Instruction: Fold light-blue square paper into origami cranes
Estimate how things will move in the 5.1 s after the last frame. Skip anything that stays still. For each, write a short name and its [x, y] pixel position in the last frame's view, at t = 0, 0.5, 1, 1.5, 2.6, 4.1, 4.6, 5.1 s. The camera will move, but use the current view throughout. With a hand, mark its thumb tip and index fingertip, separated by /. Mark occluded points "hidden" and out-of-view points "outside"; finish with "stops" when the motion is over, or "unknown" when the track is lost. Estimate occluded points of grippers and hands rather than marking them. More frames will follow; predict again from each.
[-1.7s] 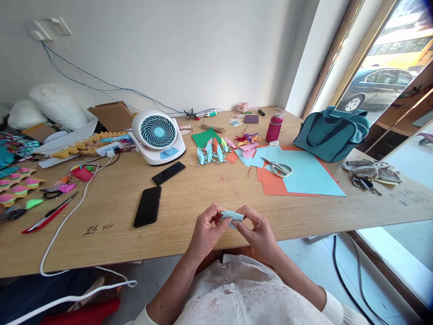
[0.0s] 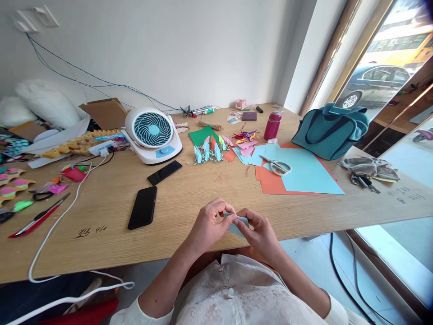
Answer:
left hand: [234, 215]/[235, 219] [235, 216]/[238, 220] [233, 217]/[237, 220] [234, 218]/[236, 217] [232, 220]/[232, 222] [224, 236]/[232, 224] [229, 237]/[235, 225] [229, 232]/[236, 224]
right hand: [234, 220]/[236, 227] [237, 218]/[239, 226] [236, 221]/[236, 227] [241, 215]/[236, 219] [239, 222]/[240, 224] [248, 231]/[241, 233] stops

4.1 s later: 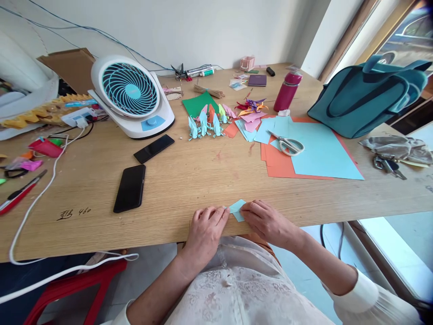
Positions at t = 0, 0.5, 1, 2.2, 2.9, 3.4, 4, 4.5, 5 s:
left hand: [221, 222]/[231, 210] [226, 223]/[233, 210] [227, 219]/[235, 210] [228, 208]/[231, 212] [224, 208]/[227, 210] [226, 212]/[230, 209] [226, 209]/[228, 210] stops
right hand: [249, 219]/[240, 220] [248, 219]/[237, 218] [246, 218]/[236, 217] [236, 209]/[237, 212] [237, 209]/[238, 213] [236, 211]/[238, 213] [237, 207]/[238, 213] [239, 207]/[240, 213] [244, 207]/[242, 215]

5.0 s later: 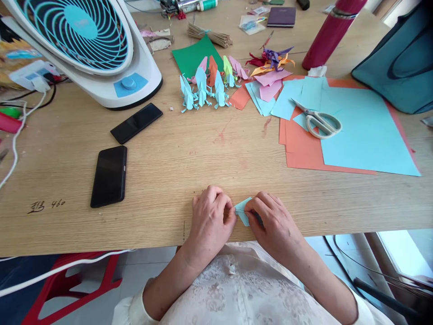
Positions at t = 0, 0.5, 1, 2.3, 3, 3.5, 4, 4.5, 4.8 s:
left hand: [228, 207]/[231, 210] [228, 207]/[231, 210] [228, 207]/[230, 210] [225, 223]/[238, 209] [222, 220]/[240, 210] [234, 214]/[238, 211] [236, 208]/[236, 207] [235, 207]/[234, 209] [230, 205]/[230, 206]
right hand: [253, 209]/[250, 219] [262, 225]/[243, 216] [259, 226]/[244, 215] [253, 229]/[244, 216] [253, 228]/[243, 216] [260, 227]/[244, 220] [256, 219]/[246, 217] [248, 210]/[247, 214] [248, 207]/[247, 212]

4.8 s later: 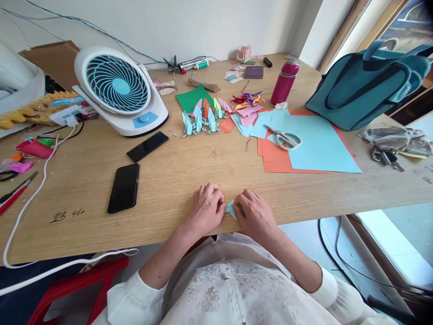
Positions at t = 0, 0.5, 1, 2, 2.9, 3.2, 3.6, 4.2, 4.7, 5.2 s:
light-blue folded origami paper: [231, 209] [235, 208] [239, 214] [236, 208] [227, 196] [223, 196] [222, 198] [228, 200] stops
left hand: [222, 204]/[222, 204] [224, 205]/[226, 204] [229, 204]/[231, 207] [235, 192]/[235, 184] [231, 194]/[227, 196] [224, 197]/[220, 200] [221, 196]/[224, 189] [225, 199]/[228, 198] [225, 199]/[228, 201] [224, 196]/[225, 199]
right hand: [236, 204]/[236, 208] [237, 206]/[236, 202] [240, 211]/[238, 209] [234, 203]/[238, 210] [232, 194]/[234, 197] [224, 201]/[227, 198] [231, 197]/[229, 191] [238, 194]/[232, 195] [237, 196]/[234, 199] [236, 192]/[233, 194]

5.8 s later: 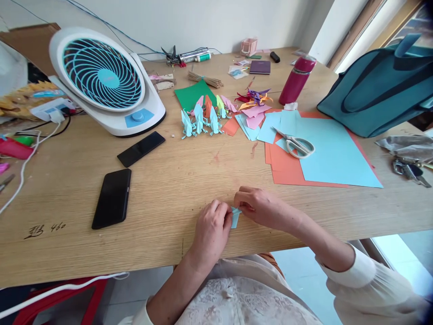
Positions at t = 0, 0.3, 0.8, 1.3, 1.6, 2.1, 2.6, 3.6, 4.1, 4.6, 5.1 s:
light-blue folded origami paper: [235, 217] [233, 216] [230, 215] [234, 215] [234, 214] [235, 214] [235, 212] [234, 218] [226, 210] [228, 210] [228, 213]
left hand: [228, 212]/[230, 217] [227, 216]/[234, 219] [228, 225]/[236, 221] [233, 214]/[233, 218] [232, 213]/[233, 218] [231, 213]/[233, 217] [230, 213]/[231, 216] [225, 217]/[236, 211] [222, 230]/[237, 212] [215, 227]/[235, 211] [216, 228]/[234, 213]
right hand: [244, 205]/[240, 210] [246, 209]/[243, 217] [245, 214]/[243, 220] [241, 209]/[241, 214] [239, 209]/[241, 213] [241, 207]/[243, 212] [249, 209]/[241, 211] [252, 225]/[239, 213] [253, 225]/[242, 215] [242, 233]/[242, 218] [240, 236]/[240, 213]

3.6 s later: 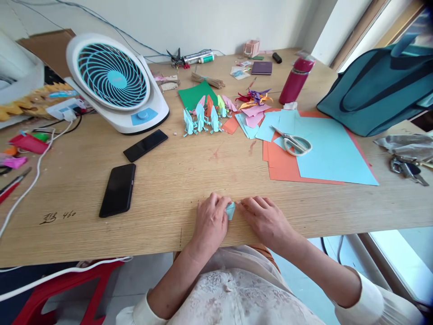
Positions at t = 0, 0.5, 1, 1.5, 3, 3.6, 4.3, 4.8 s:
light-blue folded origami paper: [231, 210] [223, 203] [225, 203] [224, 206] [232, 202] [225, 210] [222, 222] [220, 223]
left hand: [222, 209]/[232, 204] [219, 222]/[233, 205] [212, 219]/[232, 205] [212, 219]/[231, 206] [221, 201]/[226, 205] [221, 206]/[226, 205] [217, 212]/[219, 216] [220, 214]/[215, 219]
right hand: [247, 218]/[235, 207] [248, 218]/[238, 208] [238, 225]/[238, 211] [235, 227]/[235, 206] [230, 210]/[229, 215] [235, 212]/[236, 221] [221, 218]/[227, 227] [218, 223]/[224, 230]

